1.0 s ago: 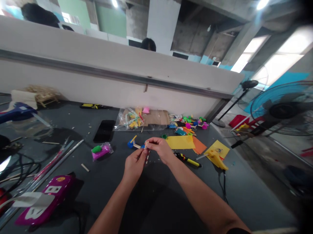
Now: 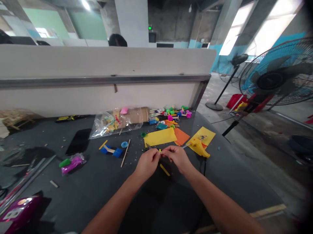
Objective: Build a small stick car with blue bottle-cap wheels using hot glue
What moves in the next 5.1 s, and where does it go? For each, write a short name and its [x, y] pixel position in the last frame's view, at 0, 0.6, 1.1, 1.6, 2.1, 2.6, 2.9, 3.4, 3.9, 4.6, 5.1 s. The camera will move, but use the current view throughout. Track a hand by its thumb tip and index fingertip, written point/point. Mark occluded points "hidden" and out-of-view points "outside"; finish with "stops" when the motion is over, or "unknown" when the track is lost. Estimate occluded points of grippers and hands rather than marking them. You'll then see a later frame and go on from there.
bunch of short wooden sticks: [161, 153] [156, 157] [154, 157] [153, 159] [155, 160] [154, 161] [154, 159] [152, 157] [153, 158] [150, 158] [144, 153]
yellow hot glue gun: [198, 148] [198, 148] [198, 148] [198, 148] [198, 148] [198, 148] [198, 148] [198, 148] [198, 148] [198, 148] [202, 140]
left hand: [159, 152]/[159, 160] [154, 157]/[154, 165] [153, 157]/[153, 165] [151, 160]/[151, 168] [152, 160]/[154, 166] [151, 161]/[152, 168] [151, 161]/[151, 167] [148, 158]/[150, 165] [149, 159]/[151, 166] [147, 161]/[148, 167] [142, 157]/[144, 161]
right hand: [163, 151]/[162, 153] [158, 156]/[156, 155] [157, 155]/[155, 156] [156, 159]/[156, 159] [158, 158]/[158, 161] [157, 158]/[159, 162] [156, 157]/[158, 161] [154, 157]/[155, 160] [155, 156]/[155, 159] [157, 154]/[156, 157] unknown

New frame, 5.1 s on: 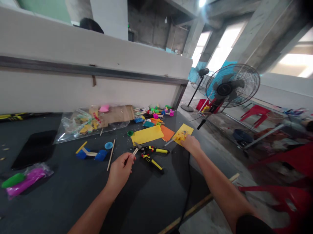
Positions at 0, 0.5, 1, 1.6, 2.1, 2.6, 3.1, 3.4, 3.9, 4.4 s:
bunch of short wooden sticks: [135, 151] [135, 151] [142, 149] hidden hidden [170, 132] [139, 147] [138, 156] [142, 160] [141, 160]
yellow hot glue gun: [185, 133] [190, 126] [173, 139] [174, 138] [191, 129] [199, 129] [158, 141] [151, 146] [152, 148] [151, 150]
glue-stained yellow paper sheet: [184, 132] [181, 116] [172, 133] [173, 132] [173, 137] stops
left hand: [134, 155]/[135, 160] [133, 155]/[135, 160] [142, 150]/[143, 156] [169, 135]/[170, 137] [168, 135]/[169, 138] [170, 132]/[171, 137] [139, 149]/[139, 156] [135, 159]/[135, 168] [140, 164]/[139, 174] [139, 164]/[138, 174]

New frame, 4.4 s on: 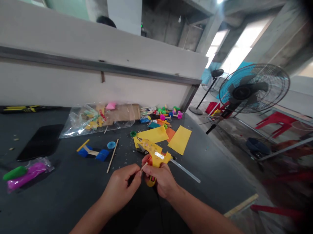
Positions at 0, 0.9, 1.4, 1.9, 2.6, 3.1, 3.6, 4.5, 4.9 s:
bunch of short wooden sticks: [144, 166] [139, 167] [149, 173] [149, 173] [129, 153] [127, 155] [129, 164] [112, 147] [111, 147]
yellow hot glue gun: [156, 156] [156, 155] [151, 158] [154, 156] [158, 152] [144, 147] [148, 150] [137, 162] [136, 165]
left hand: [141, 171]/[139, 181] [134, 175]/[139, 177] [143, 181]/[145, 182] [143, 181]/[145, 181] [127, 157]/[127, 168] [125, 160]/[122, 171] [128, 164]/[125, 176] [108, 153]/[110, 164] [106, 153]/[107, 164]
right hand: [143, 167]/[144, 161] [143, 168]/[144, 159] [143, 180]/[143, 174] unknown

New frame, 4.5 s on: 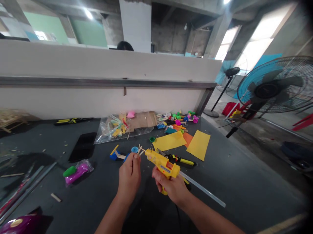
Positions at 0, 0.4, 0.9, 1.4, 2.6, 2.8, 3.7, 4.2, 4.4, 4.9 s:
right hand: [154, 171]/[153, 176] [152, 175]/[154, 180] [151, 175]/[156, 181] [151, 175]/[157, 182] [152, 173]/[158, 183] stops

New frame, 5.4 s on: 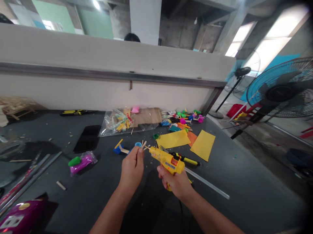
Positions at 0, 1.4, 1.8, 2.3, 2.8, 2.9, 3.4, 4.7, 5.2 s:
bunch of short wooden sticks: [144, 146] [144, 146] [142, 145] [151, 121] [153, 121] [153, 121] stops
yellow hot glue gun: [167, 161] [170, 163] [172, 154] [176, 127] [177, 129] [177, 129] [174, 131] [176, 131] [177, 129]
left hand: [142, 150]/[142, 160] [141, 150]/[142, 160] [139, 147]/[140, 157] [149, 124]/[149, 132] [151, 121]/[150, 131] [150, 122]/[150, 132] [150, 123]/[150, 132] stops
right hand: [158, 167]/[160, 177] [160, 169]/[161, 179] [164, 159]/[164, 166] [171, 129]/[165, 140] [172, 131]/[170, 141] [172, 131]/[171, 142] [169, 135]/[165, 142] [169, 132]/[167, 141] [171, 131]/[167, 139]

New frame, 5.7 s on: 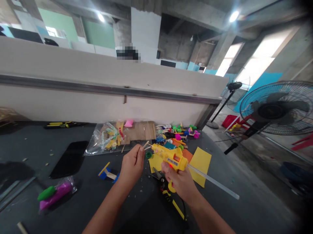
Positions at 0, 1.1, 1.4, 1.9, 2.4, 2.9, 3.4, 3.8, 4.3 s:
bunch of short wooden sticks: [146, 146] [142, 141] hidden hidden hidden [150, 173] [151, 175] [153, 176] [159, 183]
yellow hot glue gun: [171, 158] [196, 150] [224, 162] [214, 174] [227, 163] [206, 179] [210, 183] [208, 184] [234, 205]
right hand: [162, 162]/[159, 169] [186, 151]/[182, 155] [213, 162]/[213, 166] [215, 182]/[217, 177] [226, 173]/[227, 165] [215, 188]/[211, 180] [218, 191]/[212, 183] [217, 193]/[211, 185] [192, 187]/[189, 176]

